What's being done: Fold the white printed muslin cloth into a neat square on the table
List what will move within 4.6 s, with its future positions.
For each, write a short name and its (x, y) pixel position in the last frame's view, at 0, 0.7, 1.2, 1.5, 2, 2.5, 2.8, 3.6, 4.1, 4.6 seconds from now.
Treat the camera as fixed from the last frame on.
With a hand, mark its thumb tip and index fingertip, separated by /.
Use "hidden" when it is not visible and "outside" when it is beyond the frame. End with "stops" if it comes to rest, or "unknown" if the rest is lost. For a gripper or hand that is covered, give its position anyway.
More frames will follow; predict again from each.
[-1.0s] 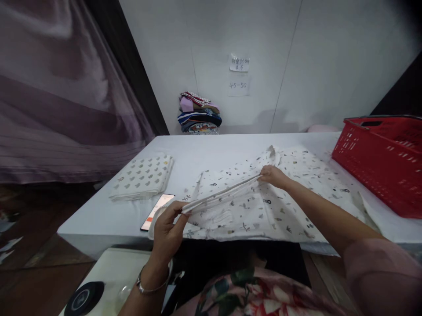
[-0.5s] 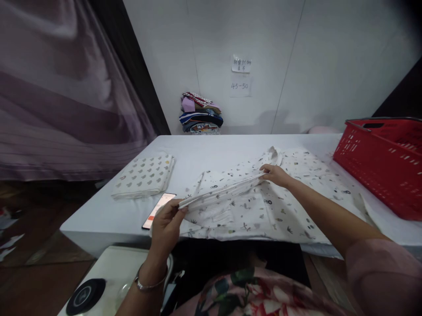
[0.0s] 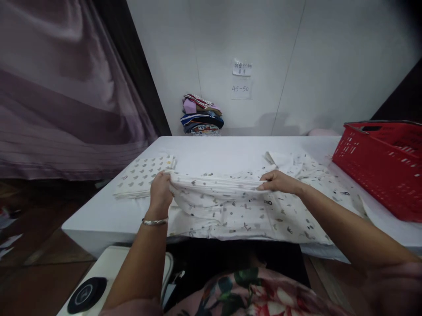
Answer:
white printed muslin cloth: (251, 202) (258, 189) (255, 204) (257, 202) (259, 203) (256, 202) (255, 203) (255, 203) (251, 204) (245, 205)
left hand: (172, 174)/(174, 170) (248, 212)/(248, 213) (214, 203)/(217, 203) (203, 193)/(204, 193) (209, 200)/(207, 204) (209, 202)/(209, 204) (208, 202)/(208, 204) (201, 198)/(201, 201) (200, 202)/(201, 202) unknown
right hand: (259, 189)/(262, 190) (252, 212)/(249, 212) (287, 210)/(289, 209) (304, 201)/(302, 198) (333, 177)/(331, 173) (284, 197)/(277, 194) (264, 201)/(258, 196) (344, 212)/(341, 212) (342, 212)/(338, 211) (338, 207)/(333, 203)

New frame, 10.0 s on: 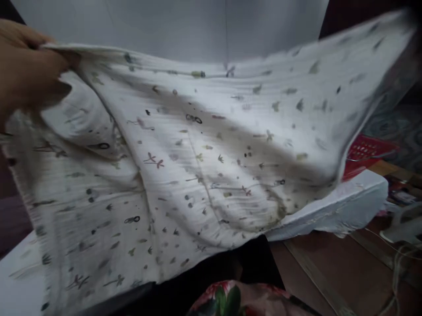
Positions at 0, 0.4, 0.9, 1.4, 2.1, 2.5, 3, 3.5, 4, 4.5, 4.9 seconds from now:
white printed muslin cloth: hidden hidden (186, 171) (195, 194) (199, 203) (201, 207) (204, 207) stops

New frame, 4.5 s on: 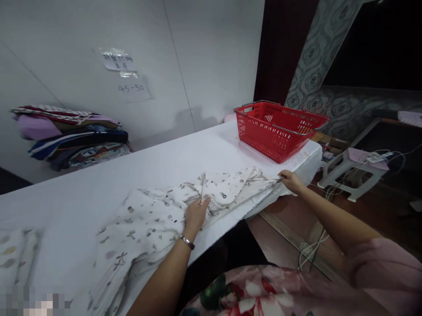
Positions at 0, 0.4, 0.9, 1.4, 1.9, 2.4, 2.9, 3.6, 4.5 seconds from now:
white printed muslin cloth: (175, 213) (174, 214) (175, 214) (175, 213) (170, 221) (185, 226) (194, 211) (197, 210) (202, 211)
left hand: (208, 198)/(209, 204) (209, 198)/(208, 205) (209, 199)/(208, 205) (209, 199)/(208, 207) (210, 202)/(209, 208) (198, 201)/(199, 205) (176, 195)/(178, 183) (179, 197)/(182, 192) (183, 202)/(182, 202)
right hand: (282, 179)/(277, 178) (280, 175)/(282, 173) (277, 173)/(276, 175) (270, 176)/(268, 177) (209, 211)/(204, 199) (218, 189)/(219, 191) (256, 158)/(256, 156) (265, 175)/(264, 171) (274, 203)/(272, 200)

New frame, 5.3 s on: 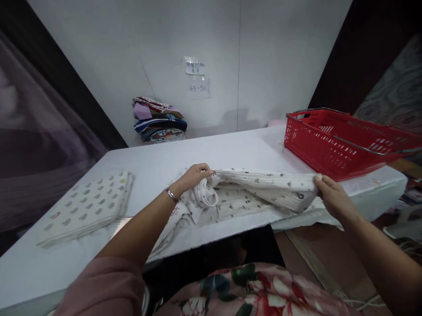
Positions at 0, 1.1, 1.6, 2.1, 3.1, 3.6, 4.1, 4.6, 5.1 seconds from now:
white printed muslin cloth: (234, 195) (230, 195) (230, 196) (224, 196) (223, 194) stops
left hand: (214, 172)/(210, 176) (214, 183)/(220, 177) (226, 194)/(228, 194) (249, 195)/(248, 190) (247, 195)/(245, 197) (249, 199)/(246, 203) (246, 196)/(246, 195) (244, 208)/(248, 204) (238, 203)/(241, 193)
right hand: (314, 178)/(314, 184) (311, 141)/(311, 147) (299, 159)/(301, 165) (305, 167)/(305, 173) (310, 174)/(309, 180) (311, 170)/(310, 174) (314, 171)/(313, 176) (317, 165)/(317, 171) (326, 154)/(327, 161)

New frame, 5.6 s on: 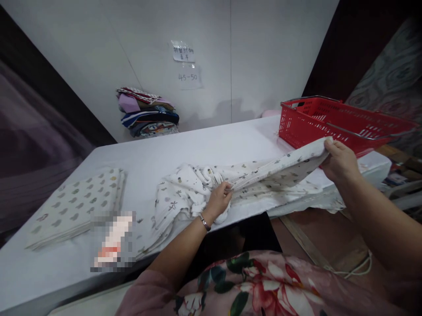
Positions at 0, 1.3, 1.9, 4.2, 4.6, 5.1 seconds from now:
white printed muslin cloth: (221, 183) (230, 187) (228, 185) (220, 163) (211, 81) (230, 129)
left hand: (231, 192)/(231, 189) (211, 191)/(206, 197) (196, 189)/(193, 195) (170, 180)/(172, 182) (151, 16)/(128, 21) (193, 147)/(192, 151)
right hand: (323, 139)/(325, 145) (345, 140)/(345, 146) (328, 151)/(330, 156) unknown

